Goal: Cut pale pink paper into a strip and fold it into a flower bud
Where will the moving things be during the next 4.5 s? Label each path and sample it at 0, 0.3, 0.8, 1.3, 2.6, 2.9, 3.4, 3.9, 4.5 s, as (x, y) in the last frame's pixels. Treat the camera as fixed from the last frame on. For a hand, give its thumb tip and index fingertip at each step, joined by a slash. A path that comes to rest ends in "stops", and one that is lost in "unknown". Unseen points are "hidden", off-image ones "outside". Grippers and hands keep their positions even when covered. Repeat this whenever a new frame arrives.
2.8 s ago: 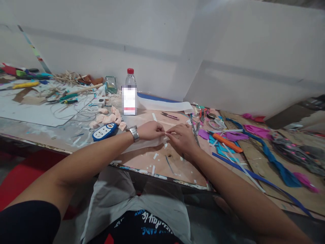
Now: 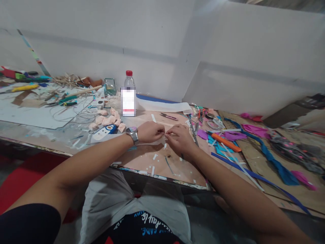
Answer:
left hand: (163, 133)/(163, 134) (161, 132)/(160, 133) (160, 133)/(160, 134) (161, 137)/(159, 141) (164, 134)/(162, 137) stops

